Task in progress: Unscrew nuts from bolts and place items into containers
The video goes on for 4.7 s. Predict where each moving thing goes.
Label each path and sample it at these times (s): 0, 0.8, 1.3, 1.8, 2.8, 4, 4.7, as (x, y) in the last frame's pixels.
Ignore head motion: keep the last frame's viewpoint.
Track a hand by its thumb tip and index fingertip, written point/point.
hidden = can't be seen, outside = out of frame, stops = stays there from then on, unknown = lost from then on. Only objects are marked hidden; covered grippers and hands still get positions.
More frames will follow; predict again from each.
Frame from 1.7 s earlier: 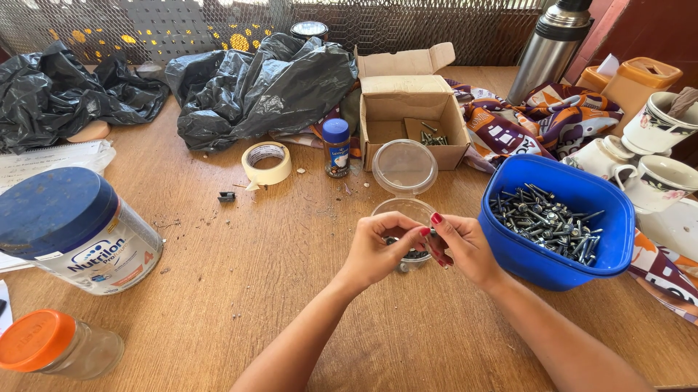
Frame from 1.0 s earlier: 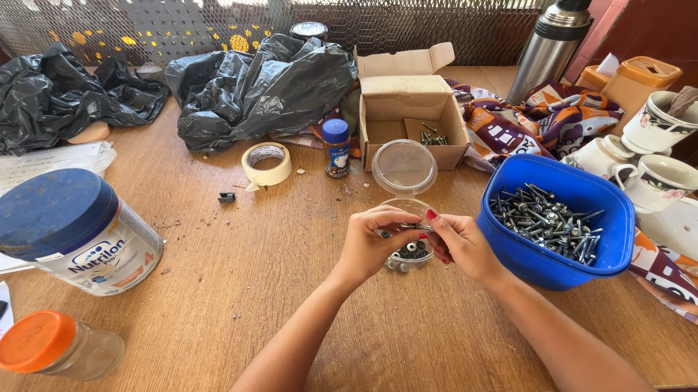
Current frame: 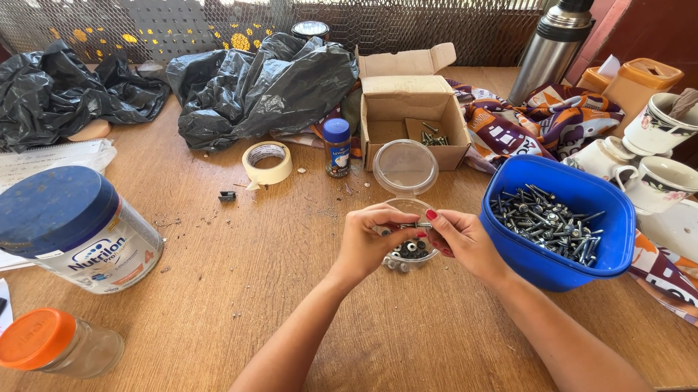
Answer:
left hand: (424, 235)/(419, 216) (424, 234)/(422, 216) (420, 229)/(416, 212) (423, 231)/(418, 215) (419, 228)/(421, 214) (415, 226)/(410, 209) (414, 222)/(417, 211)
right hand: (430, 212)/(426, 239) (431, 212)/(427, 238) (426, 225)/(427, 212) (430, 213)/(425, 234) (429, 208)/(422, 237) (423, 224)/(422, 210) (434, 208)/(424, 226)

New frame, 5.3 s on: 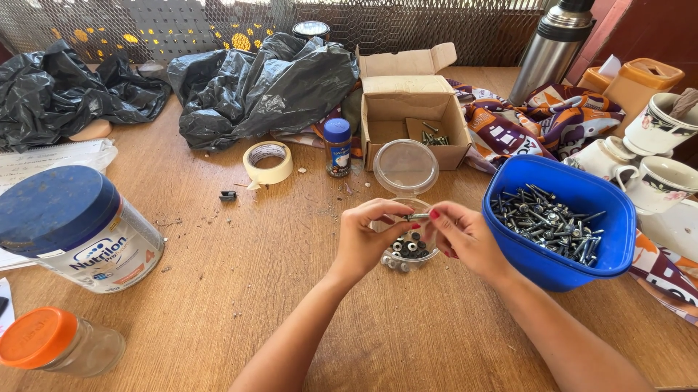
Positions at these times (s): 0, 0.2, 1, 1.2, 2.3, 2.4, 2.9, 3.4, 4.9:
silver hex-head screw: (419, 216) (421, 220) (454, 190) (474, 161) hidden hidden hidden hidden hidden
silver hex-head screw: hidden hidden hidden hidden hidden hidden hidden (523, 169) (427, 222)
left hand: (418, 225)/(414, 211) (418, 226)/(419, 214) (412, 233)/(413, 224) (415, 235)/(413, 225) (417, 233)/(409, 229) (419, 235)/(407, 234) (421, 236)/(408, 235) (422, 236)/(411, 232) (420, 226)/(420, 224)
right hand: (432, 209)/(419, 219) (434, 207)/(424, 229) (458, 199)/(465, 193) (480, 166)/(485, 164) (488, 132)/(499, 130) (519, 142)/(534, 138) (506, 220)/(513, 219) (522, 180)/(518, 161) (433, 216)/(430, 225)

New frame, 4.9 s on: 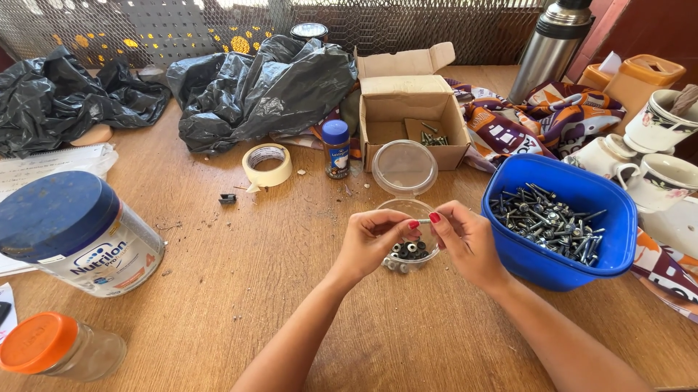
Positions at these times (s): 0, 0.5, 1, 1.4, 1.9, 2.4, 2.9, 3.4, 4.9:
right hand: (430, 214)/(427, 224) (430, 223)/(427, 209) (435, 212)/(435, 244) (424, 226)/(429, 200) (435, 223)/(431, 202) (425, 228)/(448, 184) (436, 222)/(443, 196) (420, 232)/(438, 193) (432, 224)/(431, 204)

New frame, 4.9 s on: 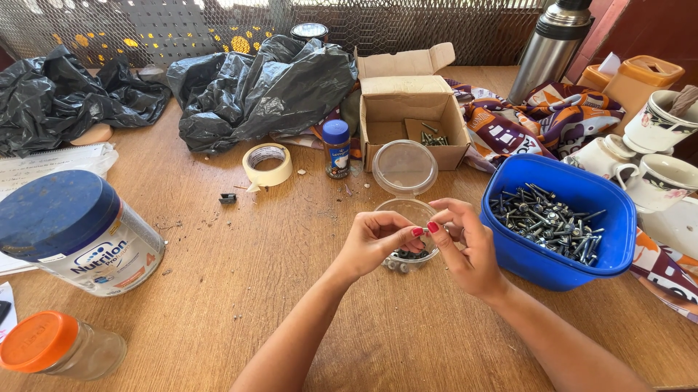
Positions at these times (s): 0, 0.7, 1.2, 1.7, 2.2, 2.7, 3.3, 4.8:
silver hex-head screw: (426, 231) (427, 223) (430, 235) (428, 226) (431, 236) (428, 223) (429, 222) (412, 225)
left hand: (421, 232)/(422, 234) (415, 223)/(414, 227) (424, 237)/(424, 240) (414, 225)/(415, 230) (424, 237)/(423, 240) (414, 225)/(414, 228) (417, 226)/(417, 225) (420, 232)/(419, 217)
right hand: (433, 225)/(433, 204) (424, 230)/(441, 197) (440, 221)/(432, 198) (422, 235)/(445, 193) (435, 222)/(433, 196) (423, 232)/(442, 197) (450, 206)/(427, 212) (430, 218)/(423, 238)

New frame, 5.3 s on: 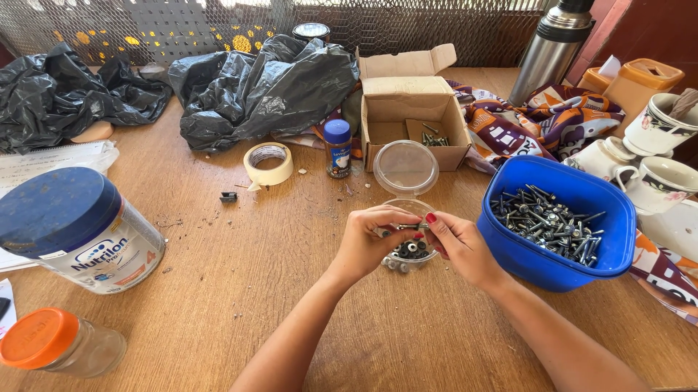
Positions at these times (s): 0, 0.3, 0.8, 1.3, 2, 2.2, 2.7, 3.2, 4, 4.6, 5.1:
right hand: (431, 214)/(425, 243) (425, 222)/(422, 222) (431, 213)/(425, 237) (432, 216)/(425, 236) (428, 228)/(430, 217) (434, 210)/(424, 229) (428, 221)/(424, 216) (434, 207)/(433, 244) (425, 221)/(423, 210) (436, 205)/(432, 236) (433, 205)/(429, 232)

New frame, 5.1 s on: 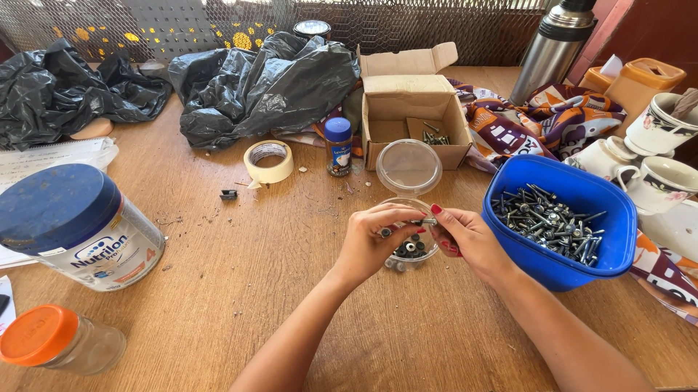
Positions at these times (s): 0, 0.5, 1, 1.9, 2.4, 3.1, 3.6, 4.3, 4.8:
silver hex-head screw: (424, 222) (421, 214) (429, 223) (424, 214) (421, 219) (430, 221) (424, 213) (421, 213) (445, 194)
left hand: (423, 228)/(427, 216) (417, 222)/(414, 206) (419, 229)/(427, 219) (417, 224)/(418, 209) (416, 222)/(421, 214) (417, 226)/(424, 225) (418, 221)/(418, 208) (416, 219)/(416, 206) (413, 228)/(410, 218)
right hand: (435, 204)/(431, 232) (430, 218)/(426, 218) (440, 205)/(435, 243) (434, 213)/(426, 204) (428, 212)/(423, 224) (436, 206)/(434, 239) (434, 213)/(428, 207) (433, 215)/(434, 209) (450, 194)/(455, 191)

